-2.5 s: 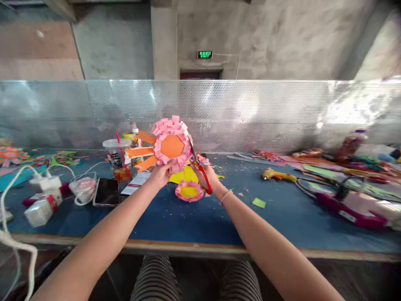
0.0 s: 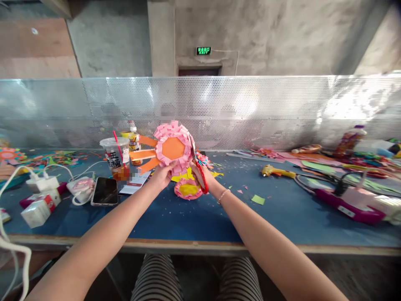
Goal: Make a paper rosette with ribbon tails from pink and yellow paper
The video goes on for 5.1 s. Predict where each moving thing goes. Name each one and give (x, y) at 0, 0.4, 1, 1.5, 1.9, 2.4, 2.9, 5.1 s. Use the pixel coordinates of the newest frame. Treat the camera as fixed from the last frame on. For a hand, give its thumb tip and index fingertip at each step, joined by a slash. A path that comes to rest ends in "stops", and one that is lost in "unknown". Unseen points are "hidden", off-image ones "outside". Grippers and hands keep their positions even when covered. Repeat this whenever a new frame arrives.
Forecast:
pink rosette with orange center and tails: (173, 148) (174, 148) (172, 147) (173, 148) (179, 154) (185, 158) (216, 142) (213, 141)
red and yellow scissors: (199, 170) (199, 168) (200, 164) (212, 160) (217, 161) (212, 159) (233, 163) (223, 184)
pink ruffled rosette with yellow center: (189, 190) (189, 190) (189, 190) (189, 190) (189, 190) (189, 190) (189, 190) (187, 177)
left hand: (178, 161)/(175, 157) (177, 161)/(174, 155) (174, 159)/(171, 156) (172, 160)/(170, 158) (175, 165)/(173, 161) (181, 169)/(180, 165) (183, 176)/(182, 173) (182, 172)/(182, 169)
right hand: (190, 163)/(192, 173) (190, 163)/(196, 172) (191, 163)/(197, 172) (205, 155)/(208, 167) (209, 155)/(209, 164) (202, 163)/(205, 164) (224, 157)/(230, 159) unknown

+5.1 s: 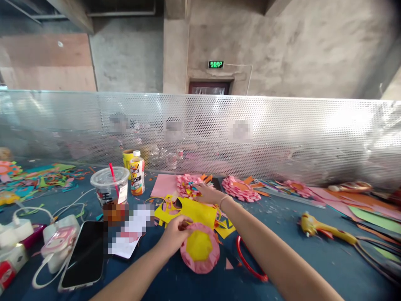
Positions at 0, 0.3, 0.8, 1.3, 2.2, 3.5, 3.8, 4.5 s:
pink ruffled rosette with yellow center: (200, 247) (200, 248) (200, 250) (200, 248) (201, 253) (200, 250) (182, 218) (187, 222)
multicolored paper rosette: hidden (190, 185) (189, 186) (207, 164) (242, 192) stops
left hand: (193, 229)/(193, 223) (194, 228)/(193, 223) (196, 232)/(194, 227) (194, 231)/(194, 227) (196, 234)/(195, 229) (193, 242)/(192, 231) (174, 218)/(172, 213) (178, 220)/(177, 216)

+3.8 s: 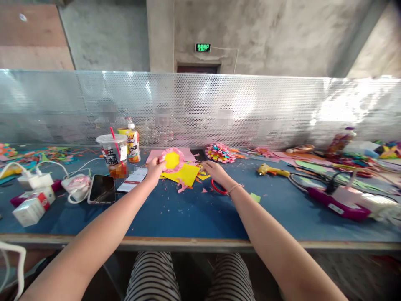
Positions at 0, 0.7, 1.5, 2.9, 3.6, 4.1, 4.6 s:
pink ruffled rosette with yellow center: (172, 160) (176, 165) hidden (180, 184) (182, 189) stops
yellow paper sheet with round cutout: (183, 173) (183, 173) (183, 173) (183, 173) (179, 169) (182, 156) (206, 136)
right hand: (203, 166)/(200, 168) (180, 191)/(174, 182) (205, 174)/(200, 175) (204, 173)/(199, 172) (199, 181)/(188, 175) (201, 167)/(194, 159) (212, 156)/(214, 148)

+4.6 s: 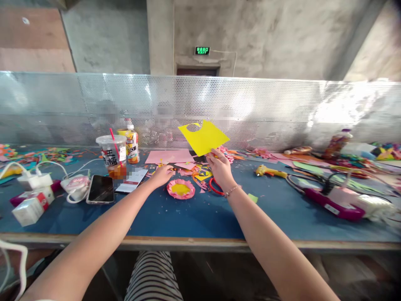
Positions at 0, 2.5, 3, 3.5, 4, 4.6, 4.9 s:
red and yellow scissors: (216, 185) hidden (207, 171) (201, 170) stops
yellow paper sheet with round cutout: (204, 137) (162, 139) (156, 137) (164, 139) stops
left hand: (175, 173)/(176, 169) (169, 161)/(168, 160) (168, 158)/(168, 157) (173, 160)/(172, 162) stops

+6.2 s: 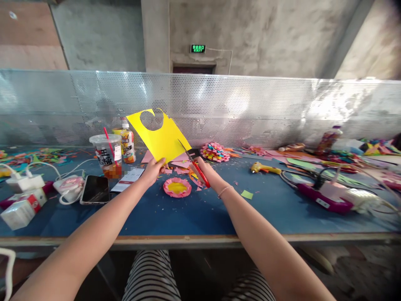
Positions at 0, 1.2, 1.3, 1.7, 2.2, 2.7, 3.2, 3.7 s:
yellow paper sheet with round cutout: (159, 137) (167, 140) (168, 141) (167, 139) (172, 140) (170, 140) (174, 143) (175, 141)
left hand: (168, 158)/(166, 160) (170, 161)/(167, 164) (170, 161)/(167, 164) (171, 162)/(168, 165) (174, 165)/(170, 168) (173, 164)/(169, 166) (175, 167)/(172, 169) (170, 161)/(166, 164)

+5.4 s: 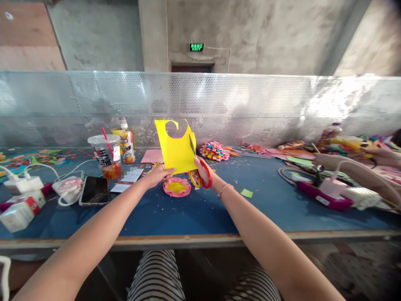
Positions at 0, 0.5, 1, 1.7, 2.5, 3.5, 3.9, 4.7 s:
red and yellow scissors: hidden (200, 167) (208, 164) (208, 165) (206, 168) (206, 168) (207, 168) hidden
yellow paper sheet with round cutout: (177, 147) (173, 142) (163, 132) (175, 140) (174, 143) (176, 145) (174, 142) (181, 155)
left hand: (177, 170)/(174, 173) (169, 160)/(165, 163) (155, 151)/(153, 154) (157, 153)/(155, 155) (156, 151)/(154, 153) (157, 152)/(154, 154) (156, 151)/(154, 154) (173, 163)/(174, 162)

